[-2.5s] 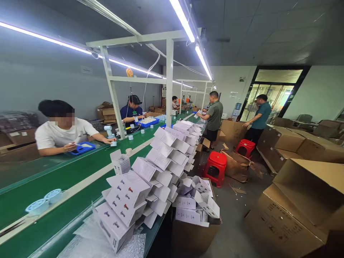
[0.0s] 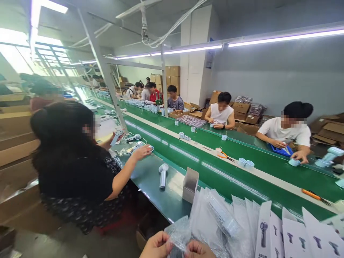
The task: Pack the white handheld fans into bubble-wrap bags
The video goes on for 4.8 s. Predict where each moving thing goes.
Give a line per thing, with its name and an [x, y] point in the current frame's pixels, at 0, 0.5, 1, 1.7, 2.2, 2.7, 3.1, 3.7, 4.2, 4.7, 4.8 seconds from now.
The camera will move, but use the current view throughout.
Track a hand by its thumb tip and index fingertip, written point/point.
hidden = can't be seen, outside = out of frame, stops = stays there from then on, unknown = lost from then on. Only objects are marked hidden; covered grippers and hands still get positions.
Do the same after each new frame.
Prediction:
white handheld fan: [163, 176] [168, 176] [157, 186] [188, 248] outside outside outside outside outside outside outside
bubble-wrap bag: hidden hidden hidden [174, 192] [198, 210] [198, 221] [181, 225] [182, 249] outside outside [175, 255]

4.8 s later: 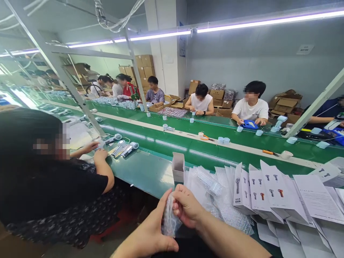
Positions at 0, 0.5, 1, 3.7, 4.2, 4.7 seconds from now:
white handheld fan: [170, 217] [173, 160] [174, 161] hidden hidden hidden
bubble-wrap bag: [170, 216] [173, 160] [174, 161] hidden hidden hidden
white fan box: [178, 168] [178, 168] [174, 170] [216, 139] stops
bubble-wrap bag: hidden hidden hidden [220, 171] [219, 160] [202, 184]
left hand: [174, 245]/[169, 190] [164, 159]/[165, 153] [166, 159]/[175, 162] [219, 154]/[217, 155] [216, 161]/[211, 161] [190, 169]/[184, 166]
right hand: [170, 192]/[178, 195] [177, 164]/[176, 158] [180, 168]/[176, 161] unknown

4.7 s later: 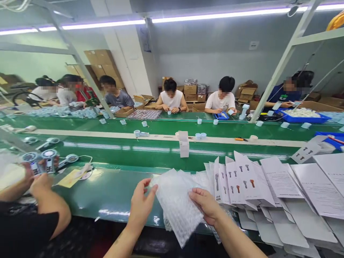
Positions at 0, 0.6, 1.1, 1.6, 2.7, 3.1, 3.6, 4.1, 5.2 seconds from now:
white fan box: [220, 183] [220, 183] [220, 183] [220, 183] [214, 177] [211, 174] [179, 198] [150, 188] [153, 189]
bubble-wrap bag: [178, 203] [171, 218] [177, 210] [186, 199] [184, 165] [184, 153] [161, 192] [130, 247] [126, 237]
left hand: [161, 189]/[155, 184] [166, 228]/[162, 236] [170, 221]/[169, 221] [182, 185]/[180, 183] unknown
right hand: [189, 195]/[190, 198] [167, 225]/[168, 215] [180, 211]/[181, 206] [198, 200]/[193, 204] [237, 200]/[232, 185] [222, 194]/[233, 167] [190, 231]/[175, 177] [151, 201]/[149, 181] [141, 218]/[138, 220]

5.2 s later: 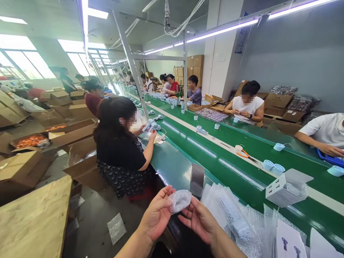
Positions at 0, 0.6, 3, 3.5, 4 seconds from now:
bubble-wrap bag: [179, 201] [179, 216] hidden hidden hidden
stack of bubble-wrap bags: hidden hidden [203, 246] [196, 226] [202, 223]
left hand: [173, 202]/[172, 189] [167, 215]/[173, 211] unknown
right hand: [192, 198]/[186, 196] [181, 225]/[187, 222] [206, 237]/[206, 231] [206, 229]/[204, 224] [209, 233]/[209, 228]

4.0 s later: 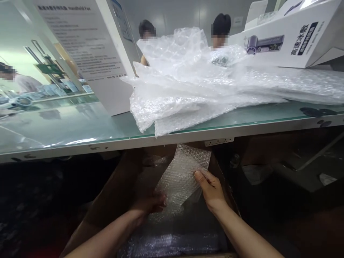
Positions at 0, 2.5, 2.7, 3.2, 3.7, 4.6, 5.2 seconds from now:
stack of bubble-wrap bags: [182, 179] [203, 208] [203, 193] [190, 205] [199, 196] [193, 206] [203, 202]
left hand: [165, 193]/[163, 195] [158, 182]/[157, 185] [152, 200]/[153, 197] [179, 176]/[178, 173] [174, 162]/[175, 165] [177, 194]/[185, 199] [170, 182]/[171, 178]
right hand: [197, 173]/[193, 171] [200, 186]/[197, 185] [200, 182]/[195, 181] [188, 188]/[193, 194] [202, 174]/[204, 176] [194, 179]/[192, 186] [205, 176]/[205, 176]

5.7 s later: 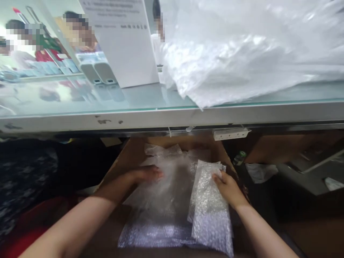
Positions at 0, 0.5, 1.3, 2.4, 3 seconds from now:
stack of bubble-wrap bags: [211, 206] [208, 209] [200, 200] [216, 188] [206, 197]
left hand: [167, 168]/[162, 174] [203, 227]/[213, 230] [193, 167]/[193, 167] unknown
right hand: [211, 176]/[211, 175] [218, 165]/[203, 174] [216, 166]/[210, 170] [220, 171]/[218, 169] [213, 171]/[208, 172]

